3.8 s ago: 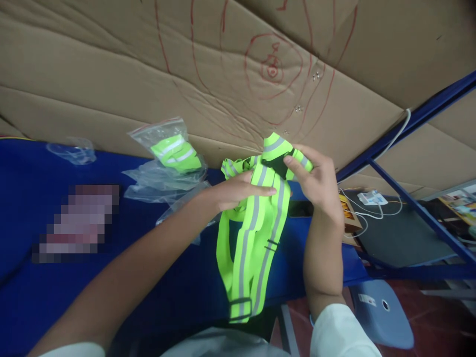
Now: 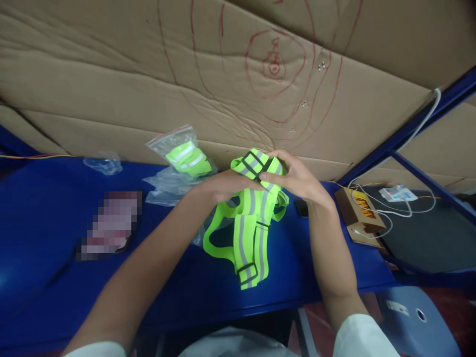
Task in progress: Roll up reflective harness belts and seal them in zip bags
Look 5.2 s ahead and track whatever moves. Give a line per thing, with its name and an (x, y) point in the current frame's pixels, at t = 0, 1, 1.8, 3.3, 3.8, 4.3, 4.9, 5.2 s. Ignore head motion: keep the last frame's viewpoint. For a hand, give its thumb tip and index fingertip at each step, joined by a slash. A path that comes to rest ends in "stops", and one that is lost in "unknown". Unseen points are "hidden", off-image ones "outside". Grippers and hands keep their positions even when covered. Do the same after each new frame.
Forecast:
neon green reflective harness belt: (254, 208) (266, 210) (281, 208) (359, 154) (344, 169) (319, 178) (290, 200) (286, 190)
left hand: (267, 188)/(268, 174) (272, 162)/(279, 173) (301, 203)/(301, 199) (299, 212)/(294, 177) (307, 241)/(309, 232) unknown
right hand: (258, 176)/(263, 162) (269, 173)/(262, 143) (291, 169)/(285, 152) (414, 124)/(391, 120) (401, 125)/(381, 125) (357, 144)/(352, 133) (312, 148)/(309, 140) (308, 154)/(308, 141)

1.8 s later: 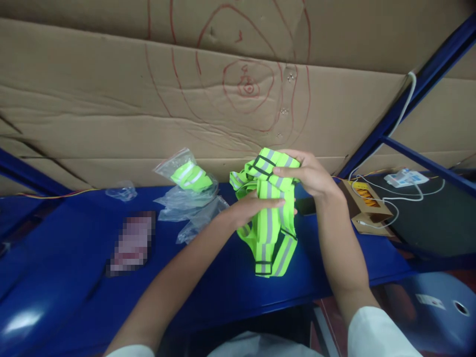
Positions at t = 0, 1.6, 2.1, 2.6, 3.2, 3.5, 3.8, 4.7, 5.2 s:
neon green reflective harness belt: (271, 208) (331, 149) (319, 164) (296, 176) (272, 200) (273, 192) (262, 196) (256, 193) (262, 198)
left hand: (288, 202)/(291, 198) (291, 210)/(284, 178) (300, 236)/(304, 228) unknown
right hand: (271, 172)/(267, 158) (368, 116)/(351, 115) (352, 120)/(340, 122) (318, 143)/(315, 133) (280, 153)/(280, 146) (284, 157)/(286, 145) (268, 164)/(268, 148) (270, 162)/(257, 154) (259, 177)/(257, 165)

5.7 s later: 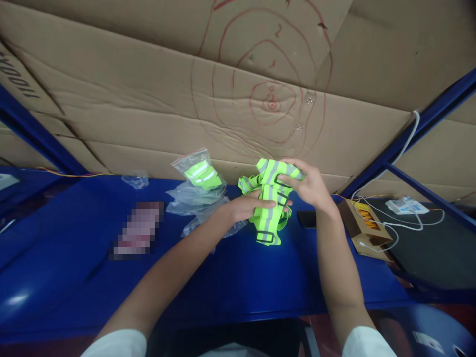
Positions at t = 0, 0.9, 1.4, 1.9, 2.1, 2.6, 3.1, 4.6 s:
neon green reflective harness belt: (272, 198) (293, 182) (293, 181) (289, 176) (286, 175) (273, 188) (260, 191) (257, 173)
left hand: (279, 206)/(286, 198) (282, 217)/(291, 208) (282, 198)/(285, 202) unknown
right hand: (279, 175)/(279, 164) (313, 158)/(316, 146) (316, 155)/(320, 141) (308, 160)/(313, 146) (297, 167)/(299, 151) (288, 170)/(290, 152) (273, 178)/(258, 169) (268, 177)/(272, 148)

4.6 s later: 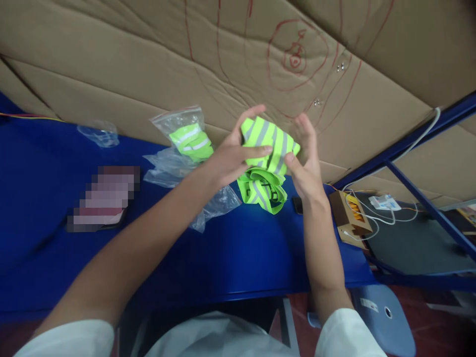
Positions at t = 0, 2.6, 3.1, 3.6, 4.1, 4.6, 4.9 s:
neon green reflective harness belt: (269, 147) (291, 207) (286, 208) (290, 208) (282, 220) (243, 238) (246, 249)
left hand: (274, 151)/(267, 113) (228, 309)/(238, 311) unknown
right hand: (284, 154)/(292, 117) (293, 207)/(292, 196) (289, 208)/(287, 198) (293, 208)/(291, 195) (281, 220)/(279, 204) (238, 238)/(234, 222) (240, 248)/(234, 232)

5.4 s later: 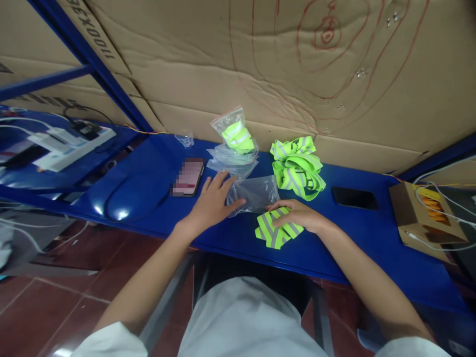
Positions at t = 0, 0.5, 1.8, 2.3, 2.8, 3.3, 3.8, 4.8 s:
neon green reflective harness belt: (278, 227) (289, 234) (301, 212) (298, 217) (300, 215) (295, 216) (288, 218) (296, 221)
clear zip bag: (253, 194) (259, 198) (255, 203) (254, 213) (257, 203) (247, 210) (247, 218) (253, 232)
left hand: (247, 201)/(240, 177) (264, 215)/(264, 186) (289, 234)/(296, 192) (292, 249)/(298, 195) (295, 248)/(300, 184) (288, 213)/(287, 195) (296, 207)/(289, 193) (291, 217)/(288, 194)
right hand: (272, 225)/(269, 215) (285, 230)/(278, 219) (296, 208)/(297, 200) (291, 219)/(291, 206) (291, 215)/(293, 205) (289, 213)/(292, 207) (286, 214)/(292, 205) (291, 210)/(298, 207)

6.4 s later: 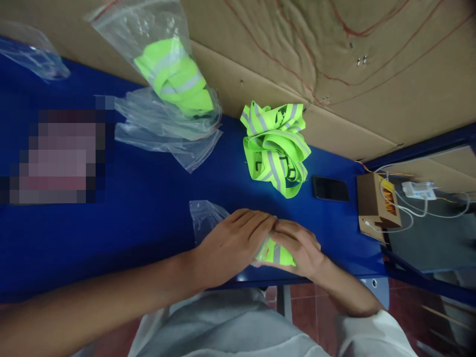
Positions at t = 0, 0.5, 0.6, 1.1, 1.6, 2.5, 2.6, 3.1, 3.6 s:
neon green reflective harness belt: (275, 253) (284, 254) (279, 237) (195, 217) (244, 264) (241, 246) (239, 245) (238, 240) (240, 244)
clear zip bag: (217, 228) (225, 227) (227, 225) (201, 210) (239, 263) (238, 244) (237, 242) (237, 235) (240, 238)
left hand: (263, 233)/(274, 222) (278, 243)/(292, 235) (286, 245)/(297, 214) (262, 241)/(286, 220) (287, 249)/(281, 200) (251, 197)/(260, 203) (250, 195)/(259, 203) (247, 192)/(255, 201) (253, 205)/(249, 194)
right hand: (263, 260)/(267, 236) (259, 286)/(268, 241) (275, 285)/(280, 247) (258, 286)/(257, 265) (277, 232)/(275, 213) (283, 209)/(283, 193) (281, 208)/(279, 196) (277, 212)/(280, 218) (280, 215)/(283, 217)

